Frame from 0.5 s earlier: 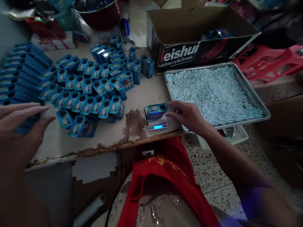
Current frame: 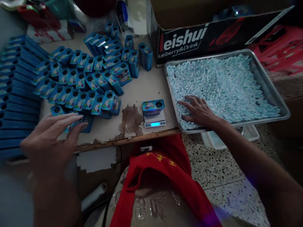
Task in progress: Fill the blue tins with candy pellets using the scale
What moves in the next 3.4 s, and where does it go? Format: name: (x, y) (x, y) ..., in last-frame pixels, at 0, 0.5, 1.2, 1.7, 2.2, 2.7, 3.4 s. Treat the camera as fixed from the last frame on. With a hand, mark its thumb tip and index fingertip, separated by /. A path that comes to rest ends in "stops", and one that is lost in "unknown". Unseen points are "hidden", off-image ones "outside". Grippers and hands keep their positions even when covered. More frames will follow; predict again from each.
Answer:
blue candy tin: (153, 107) (153, 107) (173, 96) (165, 102) (158, 108) (41, 147) (41, 147)
handful of pale blue candy pellets: hidden (205, 93) (196, 81) (197, 88) (208, 99) (197, 98) (175, 98)
left hand: (85, 123)/(82, 111) (127, 126)/(132, 120) (172, 102)/(171, 92) (166, 108)/(163, 98) (154, 114)/(148, 101) (142, 120)/(135, 111) (141, 123)/(136, 112)
right hand: (182, 114)/(179, 103) (208, 86)/(198, 99) (208, 53)/(182, 71) (218, 59)/(209, 75) (209, 87)/(212, 90) (174, 108)/(179, 106) (167, 106)/(167, 105)

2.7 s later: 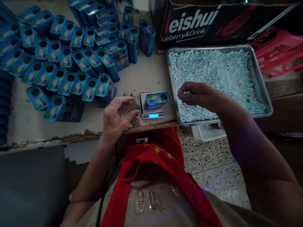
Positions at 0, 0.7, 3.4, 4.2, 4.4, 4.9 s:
handful of pale blue candy pellets: (198, 91) (180, 87) (205, 91) (178, 83) (177, 82) (172, 85)
left hand: (141, 110)/(134, 100) (140, 113)/(134, 102) (62, 120)/(47, 109) (127, 116)/(130, 112) (128, 117)/(131, 110) (141, 102)/(139, 96)
right hand: (175, 99)/(180, 98) (170, 96)/(169, 95) (199, 92)/(205, 84) (168, 92)/(167, 92) (165, 89)/(165, 92) (165, 92)/(161, 92)

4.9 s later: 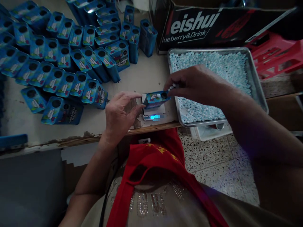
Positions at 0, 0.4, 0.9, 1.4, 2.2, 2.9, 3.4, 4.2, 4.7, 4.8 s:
blue candy tin: (158, 98) (157, 98) (158, 98) (159, 97) (157, 98) outside outside outside stops
blue candy tin: (62, 112) (62, 112) (62, 112) (62, 112) (62, 112) (62, 112) (69, 122) (155, 98) stops
left hand: (143, 104)/(141, 97) (155, 98)/(153, 93) (156, 94)/(155, 93) (160, 93)/(161, 94) (159, 100)/(157, 87) outside (14, 138)/(4, 132) unknown
right hand: (168, 94)/(164, 94) (167, 96)/(161, 91) (190, 98)/(190, 98) (187, 98)/(185, 98) (184, 80)/(183, 82) (104, 118)/(106, 116) (75, 119)/(79, 124) (184, 97)/(187, 92) (189, 100)/(187, 97) (190, 99)/(189, 97)

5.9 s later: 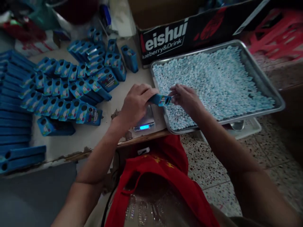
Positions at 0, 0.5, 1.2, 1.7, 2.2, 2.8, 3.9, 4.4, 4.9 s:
blue candy tin: (160, 100) (177, 74) (141, 99) (142, 111) (142, 111) (142, 111) (142, 111) (142, 111) (43, 122)
left hand: (150, 99)/(157, 94) (172, 73)/(178, 75) (144, 107)/(131, 99) (133, 121)/(121, 108) (103, 140)/(97, 132) (108, 138)/(106, 134) (115, 135)/(113, 130) (136, 120)/(129, 108) (52, 124)/(33, 112)

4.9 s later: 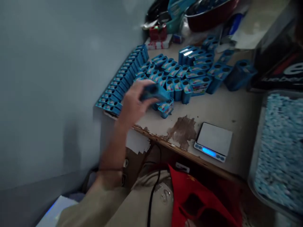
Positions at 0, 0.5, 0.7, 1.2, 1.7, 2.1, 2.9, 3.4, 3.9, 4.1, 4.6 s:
blue candy tin: (155, 93) (120, 101) (122, 102) (122, 101) (120, 98) (119, 96) stops
blue candy tin: (143, 98) (143, 98) (143, 98) (134, 109) (209, 127) (212, 125) stops
left hand: (156, 97)/(156, 84) (120, 99)/(125, 98) (125, 103)/(128, 100) (124, 100)/(125, 100) unknown

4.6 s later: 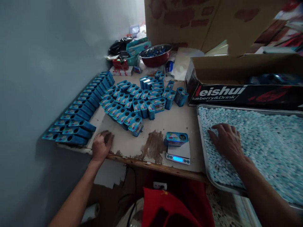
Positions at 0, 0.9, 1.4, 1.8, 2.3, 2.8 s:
right hand: (210, 130)/(210, 129) (205, 133)/(206, 134) (243, 124)/(235, 125) (229, 129)/(231, 124) (218, 123)/(223, 127) (219, 132)/(224, 127)

